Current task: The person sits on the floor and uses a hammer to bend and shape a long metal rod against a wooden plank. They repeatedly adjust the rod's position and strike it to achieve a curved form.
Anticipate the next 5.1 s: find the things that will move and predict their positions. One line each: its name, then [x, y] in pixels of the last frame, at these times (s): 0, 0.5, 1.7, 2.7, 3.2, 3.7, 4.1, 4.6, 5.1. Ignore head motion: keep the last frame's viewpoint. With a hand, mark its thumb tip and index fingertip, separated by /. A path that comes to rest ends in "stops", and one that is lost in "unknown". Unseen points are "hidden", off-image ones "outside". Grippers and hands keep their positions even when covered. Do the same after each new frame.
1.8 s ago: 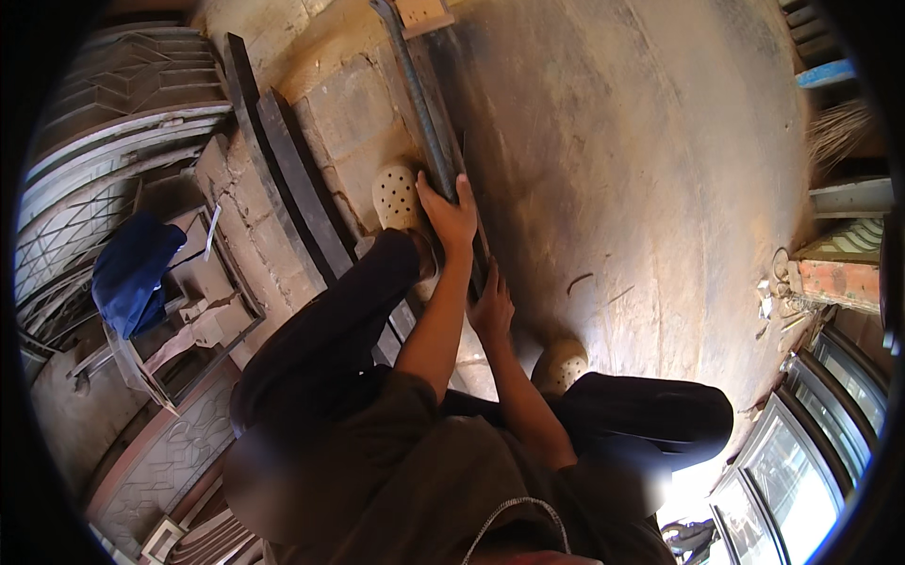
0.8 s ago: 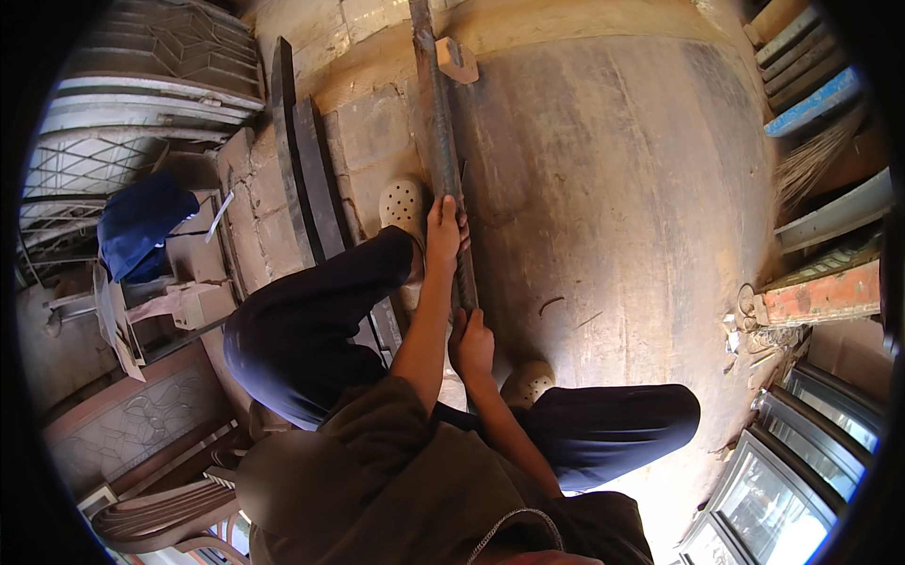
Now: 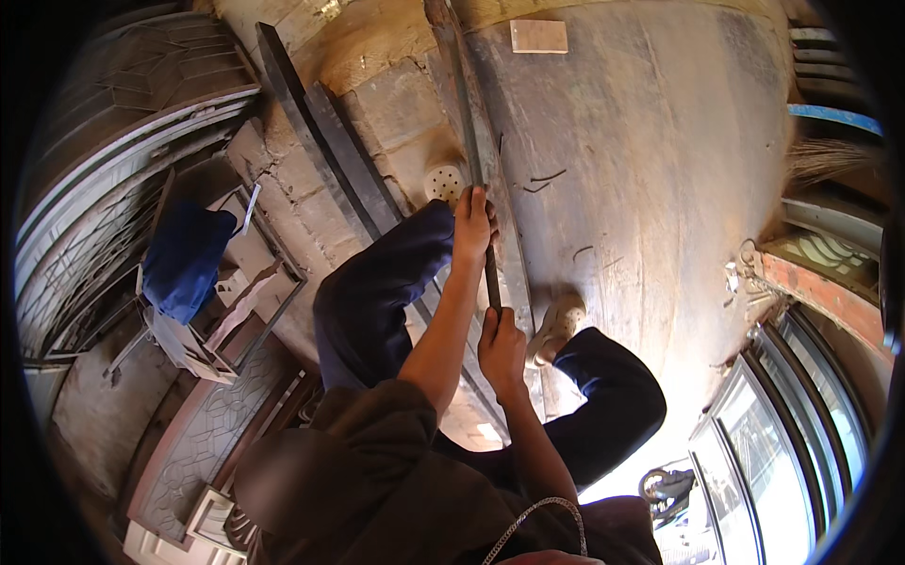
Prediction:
ribbed steel crowbar: [477, 177] [457, 162] [448, 142] [371, 206] [381, 207] [374, 199] [371, 202] [369, 197] [375, 193]
small wooden block: [539, 37] [539, 37] [539, 37] [535, 38] [479, 53] [481, 83] [467, 69] [470, 62] [459, 48]
left hand: [480, 183]/[490, 192] [464, 179]/[476, 194] [452, 162]/[466, 181] [366, 232]/[383, 242] [376, 228]/[392, 237] [369, 217]/[386, 227] [368, 216]/[384, 226] [366, 213]/[381, 221] [370, 210]/[385, 217]
right hand: [490, 313]/[496, 321] [447, 341]/[457, 352] [448, 343]/[466, 360] [541, 59]/[535, 17] [463, 72]/[513, 51] [466, 108]/[509, 96] [464, 94]/[501, 71] [477, 83]/[512, 47] [444, 52]/[490, 34]

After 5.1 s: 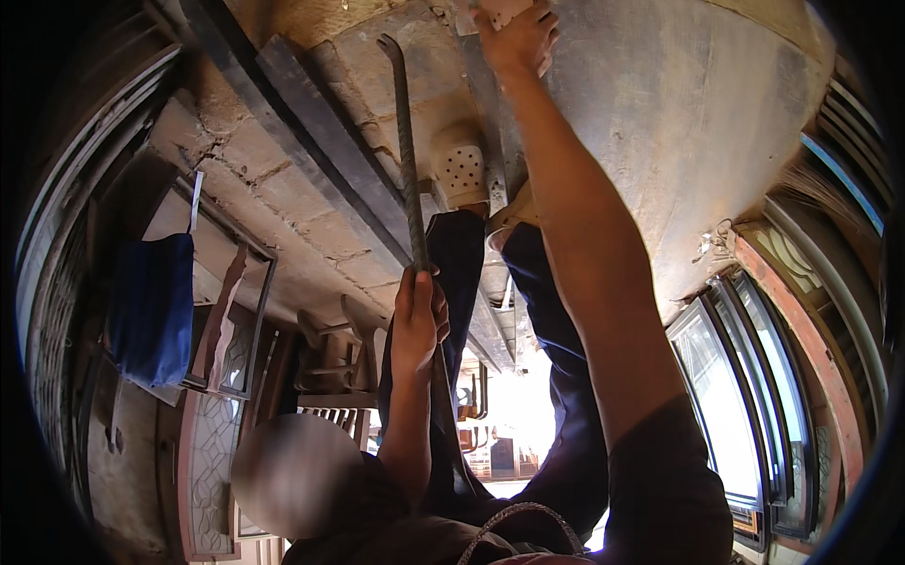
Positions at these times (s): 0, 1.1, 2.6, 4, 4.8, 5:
ribbed steel crowbar: [417, 243] [507, 230] [500, 162] [495, 113] [532, 125] [537, 121]
left hand: [422, 271]/[437, 273] [513, 257]/[517, 257] [515, 197]/[510, 197] [518, 170]/[496, 149] [512, 137]/[486, 126] [502, 139]/[484, 126]
right hand: [474, 16]/[542, 3] [502, 395]/[510, 371] [513, 272]/[518, 274] [512, 239]/[516, 248] [545, 228]/[542, 234] [560, 227]/[557, 234]

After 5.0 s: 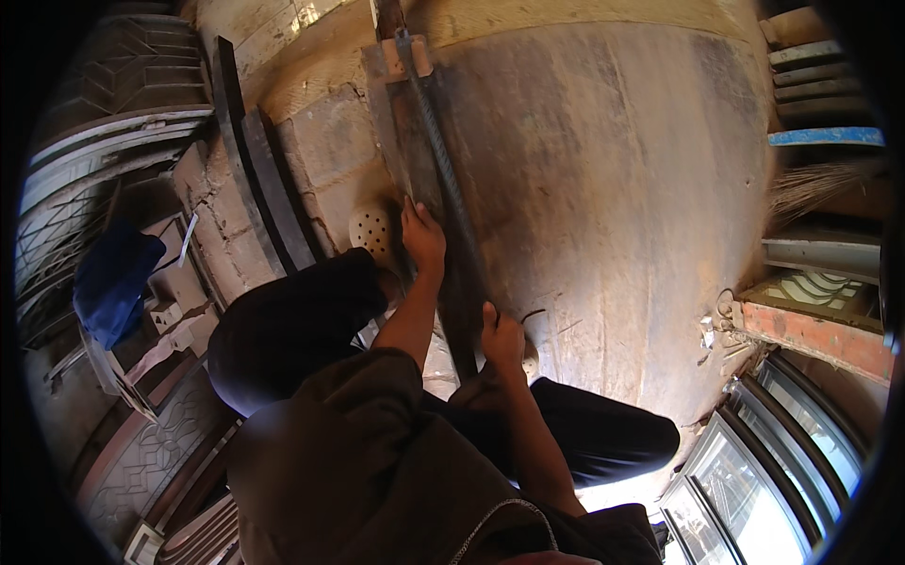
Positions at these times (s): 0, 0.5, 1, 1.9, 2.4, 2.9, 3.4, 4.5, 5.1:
ribbed steel crowbar: [450, 184] [414, 198] [423, 193] [409, 202] [424, 204] [417, 202] [421, 197] [410, 199] [410, 192]
left hand: [417, 206]/[407, 199] [410, 209]/[414, 212] [408, 207]/[411, 208] [374, 198]/[403, 199] [421, 189]/[435, 219] [410, 187]/[427, 216] [416, 188]/[430, 220] [404, 196]/[424, 224] [406, 188]/[423, 217]
right hand: [483, 305]/[491, 324] [440, 322]/[449, 339] [456, 316]/[463, 335] [422, 317]/[431, 320] [452, 343]/[468, 340] [444, 348]/[458, 347] [443, 333]/[452, 340] [437, 347]/[449, 351] [433, 338]/[443, 343]

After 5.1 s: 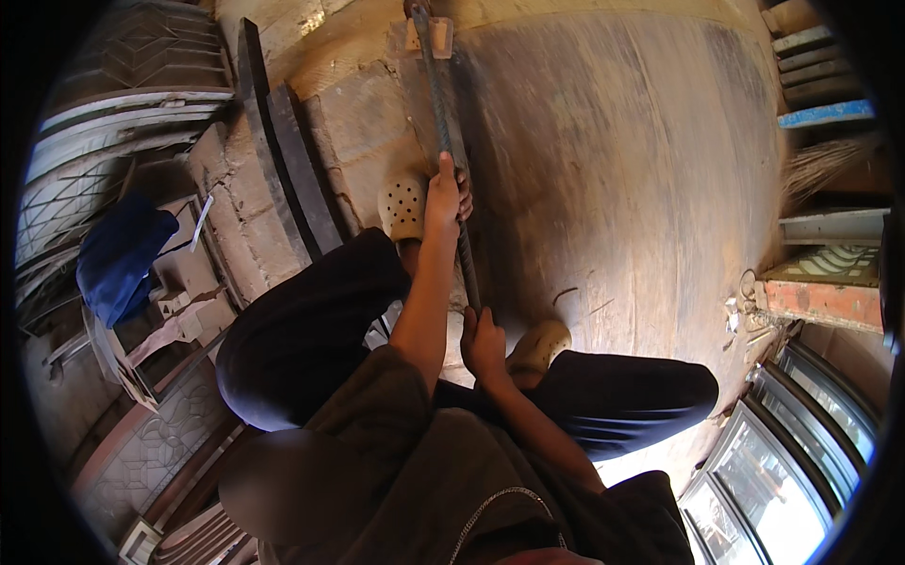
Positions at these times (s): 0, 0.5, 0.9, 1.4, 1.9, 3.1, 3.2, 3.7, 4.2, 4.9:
ribbed steel crowbar: [448, 158] [454, 157] [461, 156] [459, 152] [457, 144] [502, 175] [489, 177] [530, 185] [532, 184] [526, 173]
small wooden block: [421, 38] [421, 38] [421, 38] [421, 38] [421, 38] [421, 38] [421, 38] [426, 40] [408, 44] [438, 45]
left hand: [446, 152]/[461, 183] [455, 154]/[468, 186] [465, 155]/[475, 181] [464, 154]/[471, 179] [459, 146]/[473, 175] outside outside [393, 2]/[388, 2] [383, 7]/[374, 11] [411, 17]/[397, 23]
right hand: [468, 312]/[478, 320] [473, 299]/[484, 308] [481, 294]/[494, 301] [478, 282]/[502, 273] [486, 275]/[500, 276] [524, 301]/[531, 310] [516, 293]/[522, 302] [504, 275]/[508, 280] [510, 278]/[516, 283] [517, 283]/[521, 293]

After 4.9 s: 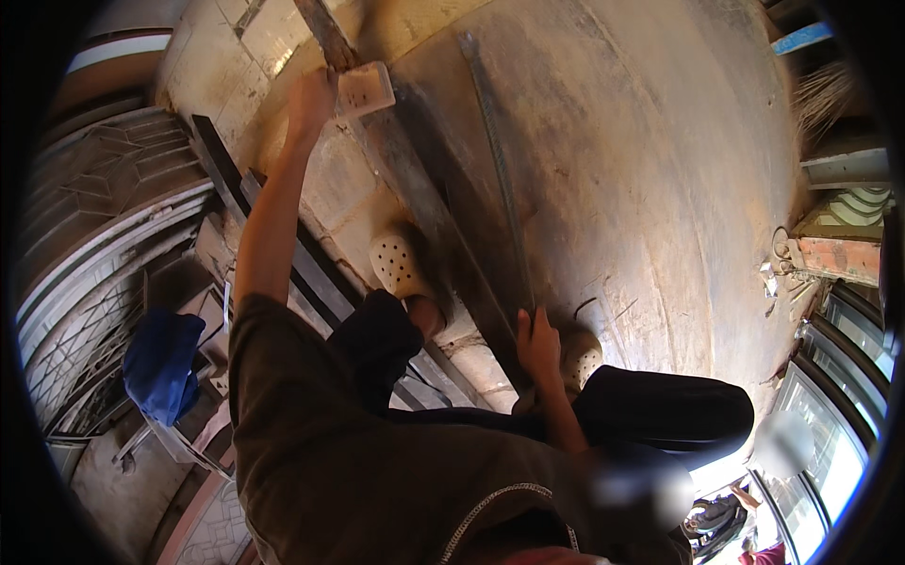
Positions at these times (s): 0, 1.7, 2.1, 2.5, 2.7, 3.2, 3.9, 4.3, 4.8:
ribbed steel crowbar: [505, 191] [477, 213] [438, 234] [440, 215] [441, 198] [455, 184] [523, 186] [524, 187] [518, 181]
small wooden block: [362, 90] [349, 92] [358, 86] [366, 82] [369, 78] [369, 81] [436, 55] stops
left hand: [328, 67]/[319, 77] [370, 105]/[369, 107] [336, 84]/[310, 86] [344, 90]/[346, 97] [343, 91]/[343, 100] [335, 85]/[321, 97] [342, 52]/[337, 51] [339, 61]/[332, 65] [325, 38]/[332, 39]
right hand: [522, 313]/[530, 319] [505, 346]/[519, 347] [504, 363]/[518, 359] [507, 344]/[522, 341] [503, 323]/[518, 318] [515, 305]/[531, 305] [541, 298]/[550, 306] [538, 301]/[549, 307] [531, 292]/[542, 296]

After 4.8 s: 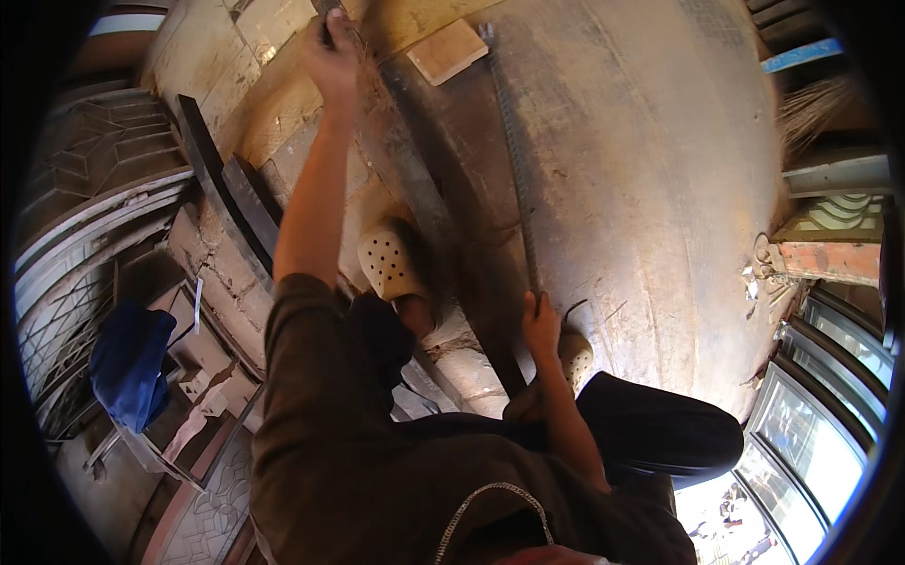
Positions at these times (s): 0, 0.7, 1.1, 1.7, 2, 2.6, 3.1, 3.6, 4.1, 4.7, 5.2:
ribbed steel crowbar: [519, 184] [519, 169] [553, 147] stops
long weathered wooden plank: [406, 172] [406, 172] [406, 172] [354, 176] [345, 196] [390, 188] [374, 199] [383, 203] [407, 211] [415, 208] [493, 242]
left hand: [348, 18]/[353, 21] [425, 529]/[440, 493] [449, 445]/[445, 400] [433, 457]/[415, 403] [441, 498]/[419, 454] [481, 517]/[468, 480] [496, 516]/[476, 480] [499, 512]/[485, 479] [525, 515]/[512, 482] [515, 516]/[499, 478] [518, 472]/[534, 434]
right hand: [527, 296]/[536, 300] [524, 277]/[537, 272] [572, 239]/[589, 233] [425, 227]/[459, 201] [426, 227]/[454, 205] [478, 326]/[506, 303] [436, 233]/[479, 191] [442, 233]/[471, 209] [487, 317]/[526, 288] [437, 235]/[459, 202] [402, 239]/[442, 201]

